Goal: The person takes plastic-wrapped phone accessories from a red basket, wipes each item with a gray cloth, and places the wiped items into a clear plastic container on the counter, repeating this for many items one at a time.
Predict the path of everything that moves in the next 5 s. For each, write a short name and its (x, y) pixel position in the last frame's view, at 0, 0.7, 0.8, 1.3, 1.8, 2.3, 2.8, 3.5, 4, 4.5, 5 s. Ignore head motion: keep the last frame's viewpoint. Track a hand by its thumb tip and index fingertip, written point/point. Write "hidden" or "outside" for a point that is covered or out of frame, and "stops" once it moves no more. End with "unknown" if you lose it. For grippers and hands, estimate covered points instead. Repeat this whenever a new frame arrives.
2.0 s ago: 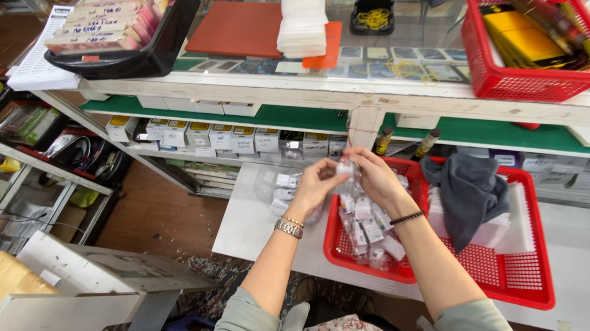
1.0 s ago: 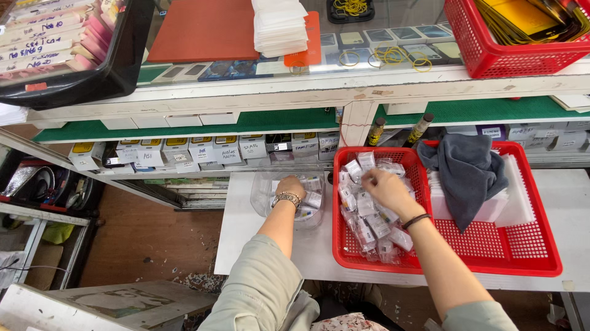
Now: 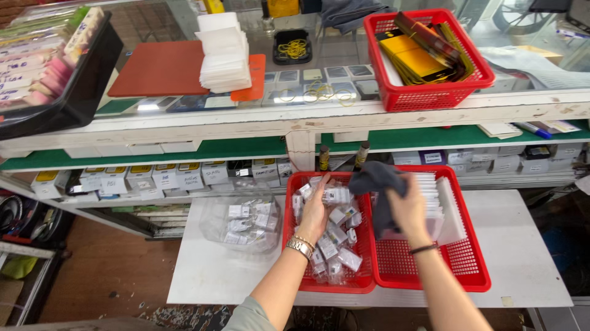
gray cloth: (380, 188) (358, 185) (339, 180) (379, 183) (399, 192) (399, 192) (399, 192) (399, 192) (399, 192) (376, 200) (350, 208)
plastic-wrapped white accessory: (336, 195) (339, 193) (339, 193) (339, 190) (333, 188) (272, 178) (261, 196) hidden hidden hidden hidden
plastic-wrapped white accessory: hidden hidden hidden hidden hidden hidden hidden hidden (338, 209) (328, 202) (346, 195)
left hand: (321, 185)/(330, 178) (330, 183)/(333, 185) (331, 179)/(340, 180) (319, 181)/(331, 174) (344, 199)/(315, 157) (266, 174)/(268, 169) (261, 201)/(262, 191) (258, 208)/(263, 203) (334, 203)/(331, 218) (316, 188)/(327, 185) (333, 177)/(337, 164)
right hand: (386, 189)/(395, 179) (353, 191)/(364, 177) (344, 209)/(345, 188) (382, 172)/(394, 162) (341, 175)/(334, 172) (276, 190)/(278, 175) (266, 200)/(268, 186) (336, 202)/(344, 197) (331, 217)/(335, 201) (377, 197)/(386, 189) (367, 182)/(350, 181)

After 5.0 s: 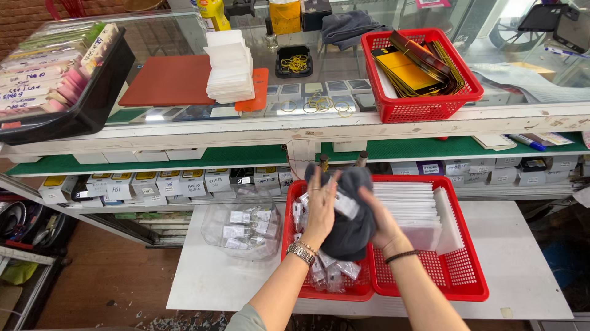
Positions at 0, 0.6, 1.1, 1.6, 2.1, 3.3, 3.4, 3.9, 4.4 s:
gray cloth: (348, 216) (390, 190) (390, 204) (390, 204) (390, 204) (390, 204) (390, 204) (381, 191) (350, 205)
plastic-wrapped white accessory: (345, 204) (329, 201) (313, 205) (279, 191) (263, 201) hidden hidden hidden hidden
plastic-wrapped white accessory: hidden hidden hidden hidden hidden hidden hidden (341, 226) (338, 206)
left hand: (333, 185)/(337, 173) (337, 207)/(342, 204) (312, 204)/(313, 194) (268, 190)/(268, 179) (251, 205)/(262, 197) (263, 207)/(263, 205) (275, 202)/(270, 206) (336, 209)/(343, 207) (335, 198)/(347, 194)
right hand: (366, 191)/(349, 190) (349, 200)/(359, 170) (320, 188)/(313, 185) (282, 184)/(276, 179) (278, 191)/(281, 177) (309, 204)/(321, 191) (335, 212)/(354, 202) (376, 205)/(384, 184) (351, 189)/(360, 182)

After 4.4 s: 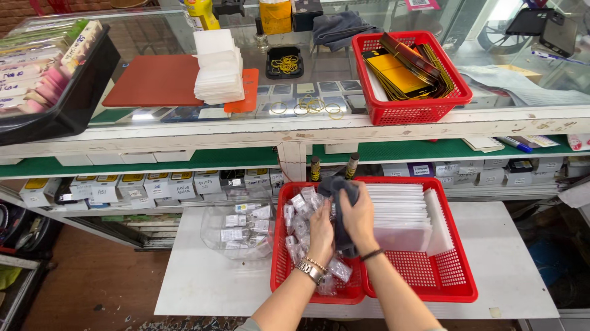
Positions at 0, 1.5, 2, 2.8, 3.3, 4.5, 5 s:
gray cloth: (341, 207) (382, 204) (382, 204) (382, 204) (382, 204) (333, 234) (368, 239)
plastic-wrapped white accessory: (330, 208) (295, 202) (259, 192) hidden hidden hidden hidden
left hand: (326, 200)/(338, 195) (297, 200)/(296, 198) (253, 189)/(253, 191) (262, 213)/(266, 213) (275, 186)/(271, 180) (316, 181)/(325, 171) (322, 187)/(330, 184)
right hand: (343, 190)/(352, 183) (306, 195)/(299, 188) (268, 189)/(267, 171) (309, 209)/(307, 200) (330, 239)/(341, 222) (338, 199)/(331, 191) (361, 212)/(371, 206)

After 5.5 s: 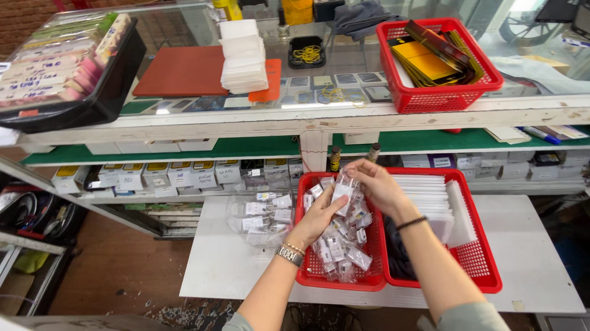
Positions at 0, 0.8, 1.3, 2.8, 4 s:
gray cloth: (398, 250) (398, 250) (398, 250) (380, 197) (413, 235)
plastic-wrapped white accessory: (344, 194) (279, 195) (288, 221) hidden hidden
plastic-wrapped white accessory: hidden hidden hidden (359, 199) (322, 189)
left hand: (343, 198)/(348, 190) (275, 191)/(268, 189) (286, 220)/(274, 218) (345, 180)/(355, 176) (323, 188)/(311, 173)
right hand: (352, 171)/(347, 167) (292, 186)/(289, 169) (336, 202)/(335, 193) (384, 181)/(369, 176) (334, 179)/(324, 175)

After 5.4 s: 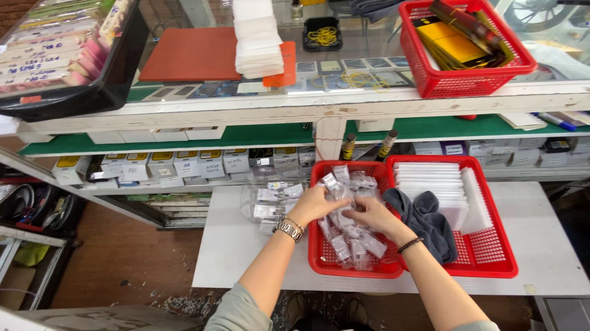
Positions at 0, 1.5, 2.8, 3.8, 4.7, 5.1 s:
gray cloth: (426, 222) (383, 208) (420, 214) (420, 214) (373, 174) (374, 176)
plastic-wrapped white accessory: (347, 204) (355, 176) (279, 191) hidden hidden hidden
left hand: (344, 199)/(335, 195) (344, 164)/(355, 162) (285, 198)/(284, 186) (323, 184)/(320, 184) (353, 177)/(373, 181) (357, 173)/(367, 181)
right hand: (344, 215)/(345, 213) (374, 193)/(375, 187) (308, 172)/(309, 157) (319, 233)/(330, 224) (370, 198)/(377, 181) (368, 171)/(370, 158)

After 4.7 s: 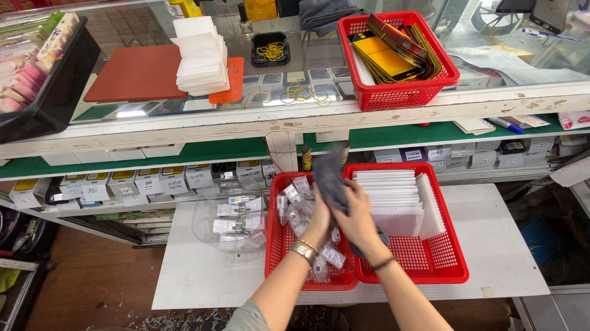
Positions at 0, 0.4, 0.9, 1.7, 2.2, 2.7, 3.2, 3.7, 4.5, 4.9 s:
gray cloth: (332, 184) (332, 186) (329, 186) (367, 195) (367, 195) (367, 195) (367, 195) (349, 189) (353, 192) (353, 186)
plastic-wrapped white accessory: hidden hidden (322, 180) (289, 187) (266, 225) hidden hidden hidden hidden hidden
plastic-wrapped white accessory: hidden hidden hidden hidden hidden hidden (307, 208) (322, 199) (335, 199) (328, 196)
left hand: (319, 187)/(341, 189) (320, 183)/(334, 189) (317, 173)/(319, 175) (297, 198)/(290, 180) (268, 226)/(258, 217) (256, 212)/(250, 206) (309, 208)/(314, 206) (330, 213)/(331, 204) (314, 215)/(325, 194) (325, 210)/(322, 215)
right hand: (335, 206)/(341, 189) (330, 180)/(333, 167) (326, 191)/(325, 181) (296, 188)/(291, 174) (288, 195)/(283, 188) (307, 227)/(323, 220) (327, 204)/(328, 200) (344, 201)/(342, 187) (354, 177)/(357, 174) (355, 174)/(357, 175)

